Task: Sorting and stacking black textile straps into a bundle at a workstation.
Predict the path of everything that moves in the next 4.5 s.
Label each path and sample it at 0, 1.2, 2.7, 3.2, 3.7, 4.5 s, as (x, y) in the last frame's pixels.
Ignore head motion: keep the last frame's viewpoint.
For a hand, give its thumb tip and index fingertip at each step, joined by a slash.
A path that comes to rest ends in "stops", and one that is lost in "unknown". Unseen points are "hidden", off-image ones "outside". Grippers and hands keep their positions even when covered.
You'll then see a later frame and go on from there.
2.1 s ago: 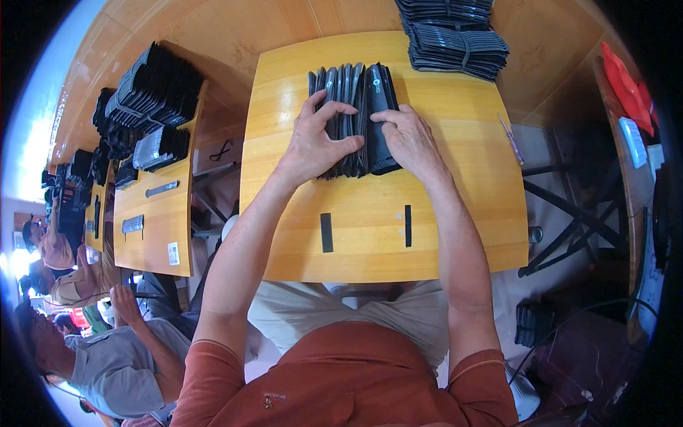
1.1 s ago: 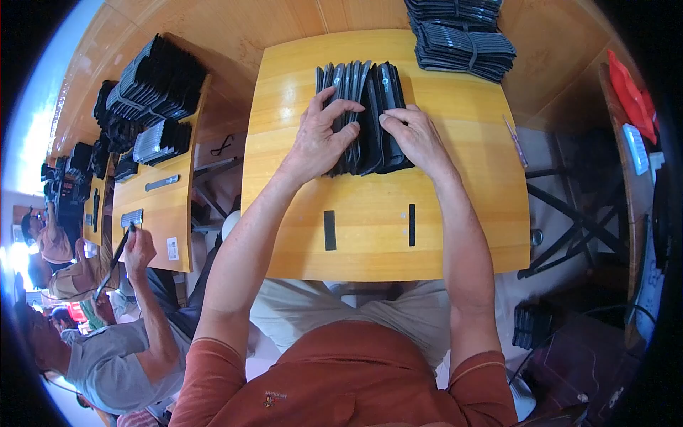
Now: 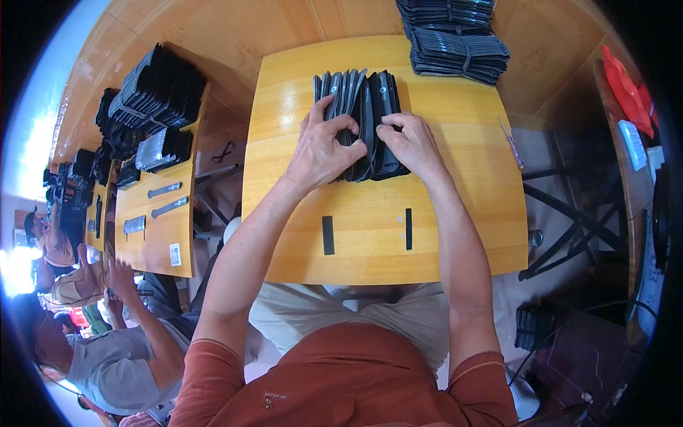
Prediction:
large stack of black straps: (343, 124) (336, 124) (337, 124) (341, 122) (328, 128) (228, 311)
left hand: (358, 146)/(351, 130) (344, 142)/(345, 129) (353, 140)/(351, 116) (360, 130)/(341, 107) (343, 133)/(311, 98) (267, 331)/(217, 304)
right hand: (379, 127)/(379, 123) (372, 141)/(369, 131) (368, 130)/(390, 93) (368, 121)/(377, 105) (353, 129)/(360, 106) (271, 338)/(256, 301)

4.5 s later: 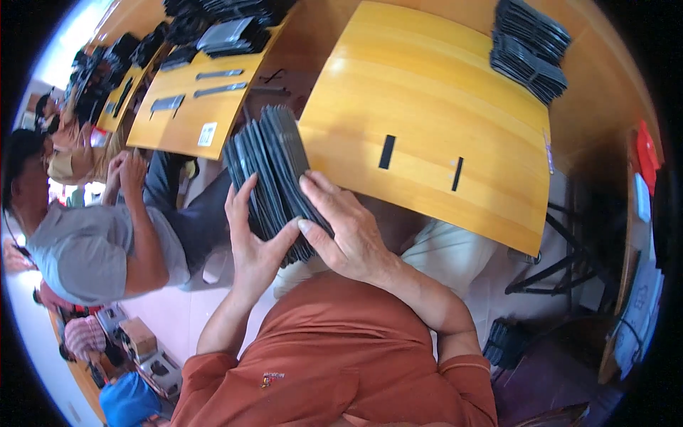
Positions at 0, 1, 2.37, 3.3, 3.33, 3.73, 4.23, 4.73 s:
large stack of black straps: (267, 184) (320, 145) (334, 140) stops
left hand: (295, 224)/(254, 177) (335, 173)/(309, 135) (351, 154)/(325, 110) (346, 155)/(324, 113) (346, 155)/(324, 113) (351, 156)/(327, 114) stops
right hand: (306, 225)/(307, 179) (356, 169)/(365, 132) (376, 163)/(370, 132) (382, 145)/(385, 125) (381, 145)/(384, 125) (381, 148)/(381, 128) (355, 159)/(372, 133) (372, 155)/(373, 138)

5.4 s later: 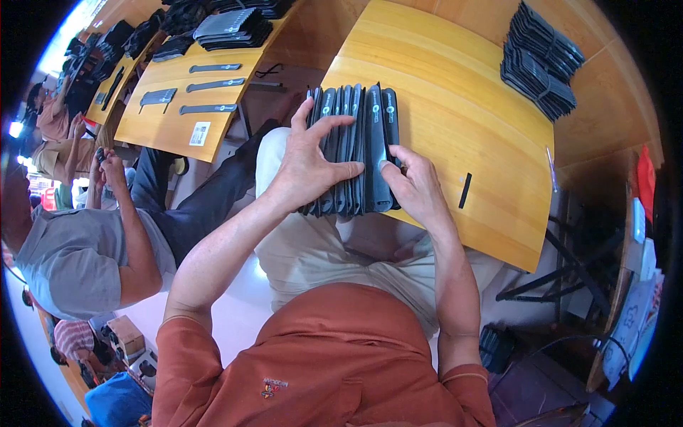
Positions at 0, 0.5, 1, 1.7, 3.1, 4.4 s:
left hand: (356, 170)/(349, 122) (353, 168)/(347, 121) (351, 168)/(346, 122) (344, 165)/(349, 137) (350, 162)/(346, 151) (349, 169)/(346, 151)
right hand: (383, 163)/(379, 157) (366, 172)/(373, 152) (359, 183)/(371, 153) (365, 177)/(369, 156) (353, 183)/(371, 160) (365, 182)/(368, 158)

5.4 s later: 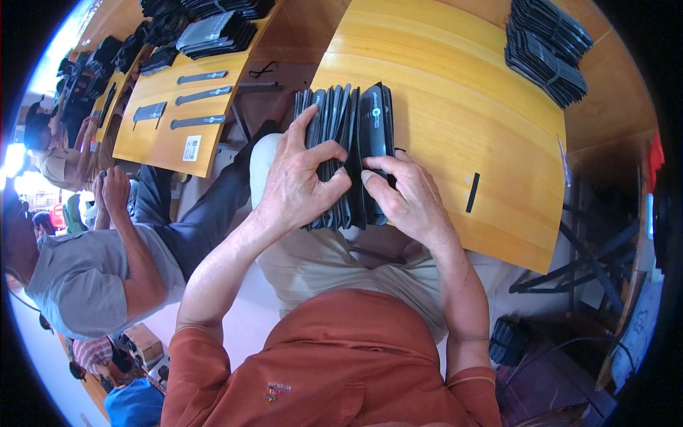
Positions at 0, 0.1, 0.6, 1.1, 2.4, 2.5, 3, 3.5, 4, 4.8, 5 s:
large stack of black straps: (327, 156) (327, 156) (327, 156) (324, 156) (339, 128) (337, 127) (349, 128) (354, 125) (349, 128) stops
small stack of black straps: (377, 154) (377, 153) (376, 154) (371, 151) (420, 129) (422, 128) (443, 102) (464, 106) stops
left hand: (338, 175)/(339, 157) (340, 175)/(340, 157) (343, 163)/(342, 154) (343, 171)/(342, 153) (352, 151)/(361, 131) (348, 145)/(357, 127) (363, 139)/(366, 124) (367, 133)/(370, 118) (363, 117)/(361, 90) (361, 126)/(358, 107) (358, 130)/(358, 108)
right hand: (369, 178)/(368, 164) (368, 176)/(369, 165) (365, 185)/(371, 160) (364, 184)/(361, 153) (418, 176)/(421, 134) (420, 171)/(423, 131) (446, 116)/(454, 84) (469, 115)/(481, 89) (365, 142)/(380, 120) (374, 135)/(376, 118) (371, 140)/(374, 119)

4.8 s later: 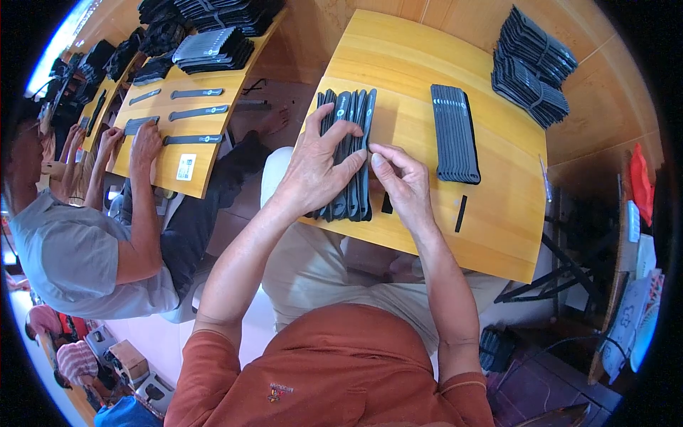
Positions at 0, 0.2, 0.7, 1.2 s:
right hand: (369, 162)/(370, 144) (366, 166)/(368, 145) (383, 165)/(375, 155) (384, 160)/(384, 143)

